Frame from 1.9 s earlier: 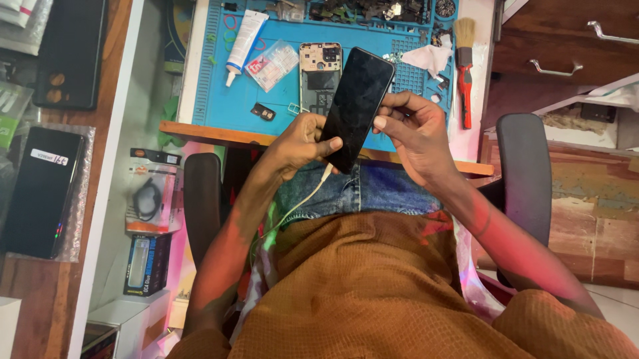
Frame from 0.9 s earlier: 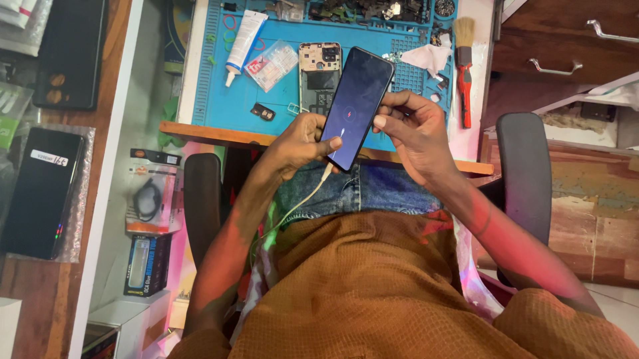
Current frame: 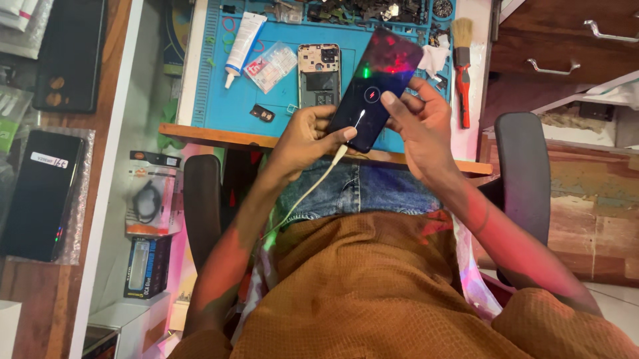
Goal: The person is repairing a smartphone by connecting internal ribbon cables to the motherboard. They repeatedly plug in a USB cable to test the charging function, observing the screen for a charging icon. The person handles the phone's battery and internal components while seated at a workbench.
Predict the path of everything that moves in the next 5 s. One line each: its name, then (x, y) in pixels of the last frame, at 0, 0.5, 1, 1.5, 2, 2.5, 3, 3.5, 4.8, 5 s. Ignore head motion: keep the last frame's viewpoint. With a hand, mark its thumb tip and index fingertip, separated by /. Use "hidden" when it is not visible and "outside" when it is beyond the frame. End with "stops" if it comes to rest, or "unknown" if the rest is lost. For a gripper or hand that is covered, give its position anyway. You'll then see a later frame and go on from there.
black smartphone with open back: (375, 90) (388, 79) (392, 78) (394, 78) (394, 74) (405, 69) (454, 47) (435, 95) (416, 111) (417, 111)
white USB cable: (312, 188) (310, 184) (311, 183) (313, 184) (314, 184) (307, 184) (353, 129) hidden hidden hidden
small green charging board: hidden hidden hidden hidden hidden hidden hidden (427, 157) (407, 169) (406, 166)
left hand: (354, 132)/(356, 120) (353, 133)/(356, 124) (357, 135)/(357, 123) (361, 135)/(359, 127) (358, 131)/(349, 111) (360, 130)/(349, 84) (360, 132)/(357, 87) (396, 167)/(401, 147) (395, 177)/(396, 157) (391, 171)/(395, 153)
right hand: (389, 96)/(391, 78) (400, 89)/(403, 69) (401, 89)/(407, 69) (406, 86)/(412, 65) (380, 104)/(392, 70) (381, 107)/(400, 65) (436, 67)/(443, 45) (473, 79)/(420, 112) (441, 97)/(396, 122) (439, 95)/(394, 117)

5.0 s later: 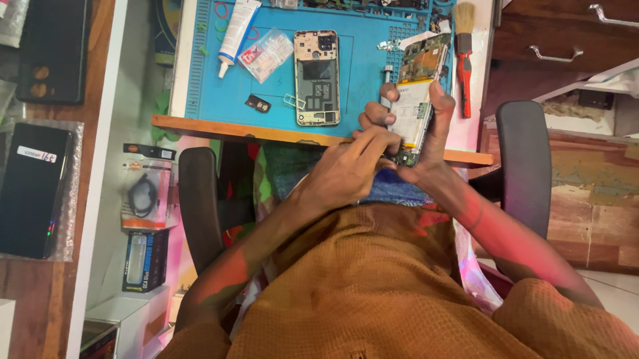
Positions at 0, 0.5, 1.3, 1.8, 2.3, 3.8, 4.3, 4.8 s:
black smartphone with open back: (418, 100) (414, 102) (406, 109) (413, 105) (405, 110) (409, 106) (421, 99) (424, 83)
white USB cable: hidden hidden (300, 202) hidden hidden hidden (357, 156) hidden
small green charging board: (405, 159) (406, 157) (413, 157) (416, 158) (412, 165) (417, 157) (413, 155) (345, 116)
left hand: (390, 163)/(394, 144) (385, 161)/(394, 139) (393, 169)/(396, 157) (397, 175)/(402, 156) (400, 164)/(406, 150) (402, 169)/(397, 152) (395, 158)/(396, 150) (274, 69)/(267, 67)
right hand: (442, 83)/(394, 106) (442, 83)/(394, 111) (435, 88)/(387, 118) (444, 83)/(392, 111) (434, 87)/(387, 121) (439, 81)/(394, 121) (450, 79)/(401, 112) (458, 58)/(399, 62)

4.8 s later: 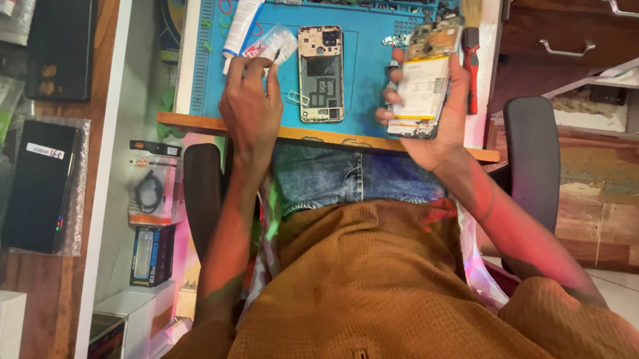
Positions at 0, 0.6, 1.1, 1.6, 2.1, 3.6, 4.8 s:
black smartphone with open back: (424, 80) (360, 94) (319, 73) (322, 74) (274, 54) (285, 54) (286, 56)
small green charging board: (345, 113) (274, 72) (274, 72) (274, 72) hidden hidden hidden
small green charging board: (394, 41) (394, 41) (387, 38) (386, 59) (331, 98) (341, 106) (330, 102)
left hand: (273, 67)/(267, 65) (361, 107)/(361, 86) (305, 72)/(324, 50) (317, 81)/(310, 39) (285, 68)/(254, 26) (314, 110)/(257, 37) (323, 90)/(257, 36)
right hand: (459, 54)/(399, 59) (400, 85)/(362, 86) (397, 46)/(393, 27) (391, 56)/(394, 45) (353, 99)/(351, 84) (360, 101)/(360, 92) (349, 103)/(351, 87)

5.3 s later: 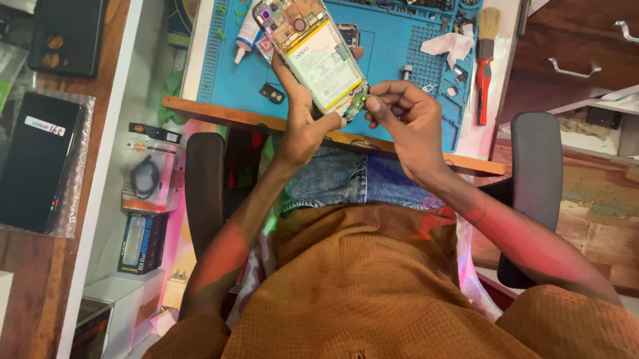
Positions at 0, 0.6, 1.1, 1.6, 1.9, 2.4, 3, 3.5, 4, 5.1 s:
black smartphone with open back: (313, 56) (319, 56) (320, 57) (318, 56) (314, 57) (316, 57) (326, 59) (321, 58) (323, 60) (326, 64)
small green charging board: (355, 106) (353, 106) (356, 111) (356, 108) (354, 107) (358, 103) (364, 108) (362, 104) (364, 109) (365, 115)
left hand: (341, 115)/(281, 32) (339, 115)/(298, 34) (344, 108)/(304, 37) (346, 109)/(299, 38) (345, 108)/(296, 38) (348, 107)/(297, 36) (357, 109)/(307, 42) (355, 109)/(306, 38) (357, 108)/(299, 39) (359, 107)/(306, 43)
right hand: (372, 103)/(371, 93) (365, 106)/(376, 99) (382, 102)/(377, 94) (373, 104)/(373, 96) (373, 105)/(373, 96) (370, 104)/(359, 101) (372, 104)/(365, 107) (377, 99)/(360, 101) (372, 107)/(361, 104) (368, 106)/(359, 107)

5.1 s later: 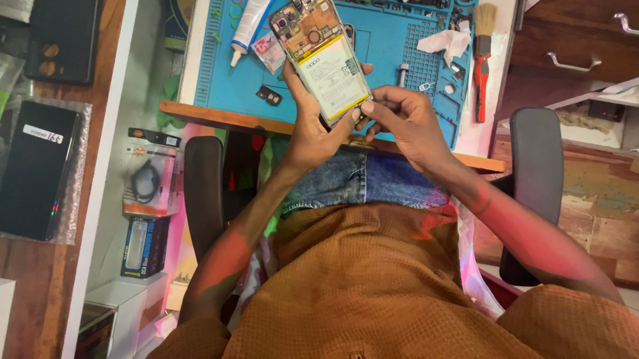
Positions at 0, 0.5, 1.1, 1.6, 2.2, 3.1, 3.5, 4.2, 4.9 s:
left hand: (357, 107)/(303, 44) (357, 113)/(306, 48) (355, 112)/(303, 44) (356, 113)/(304, 50) (354, 108)/(293, 41) (354, 98)/(291, 40) (347, 93)/(288, 40) (352, 114)/(290, 42) (350, 114)/(296, 42)
right hand: (367, 106)/(357, 107) (380, 96)/(362, 107) (369, 106)/(356, 105) (369, 107)/(360, 109) (373, 106)/(358, 90) (373, 104)/(363, 72) (373, 111)/(365, 78) (373, 107)/(370, 87) (373, 104)/(366, 92)

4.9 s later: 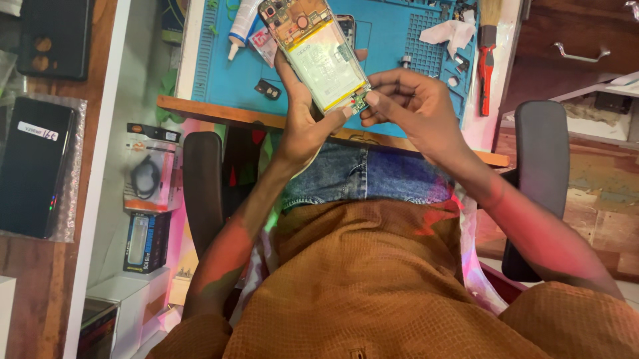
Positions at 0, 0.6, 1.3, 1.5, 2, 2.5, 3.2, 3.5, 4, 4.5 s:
small green charging board: (358, 102) (358, 104) (361, 101) (361, 101) (365, 104) (365, 103) (365, 101) (354, 105) (355, 114) (363, 102)
left hand: (348, 108)/(292, 33) (335, 112)/(292, 28) (351, 105)/(293, 35) (351, 101)/(296, 31) (351, 107)/(300, 34) (350, 104)/(298, 38) (356, 102)/(295, 32) (330, 81)/(295, 26) (333, 81)/(308, 34) (347, 112)/(291, 29)
right hand: (372, 97)/(364, 84) (375, 96)/(358, 82) (375, 96)/(369, 64) (375, 96)/(369, 63) (381, 89)/(369, 69) (376, 95)/(363, 67) (376, 93)/(363, 67) (365, 116)/(364, 92) (367, 127)/(359, 111) (366, 118)/(370, 76)

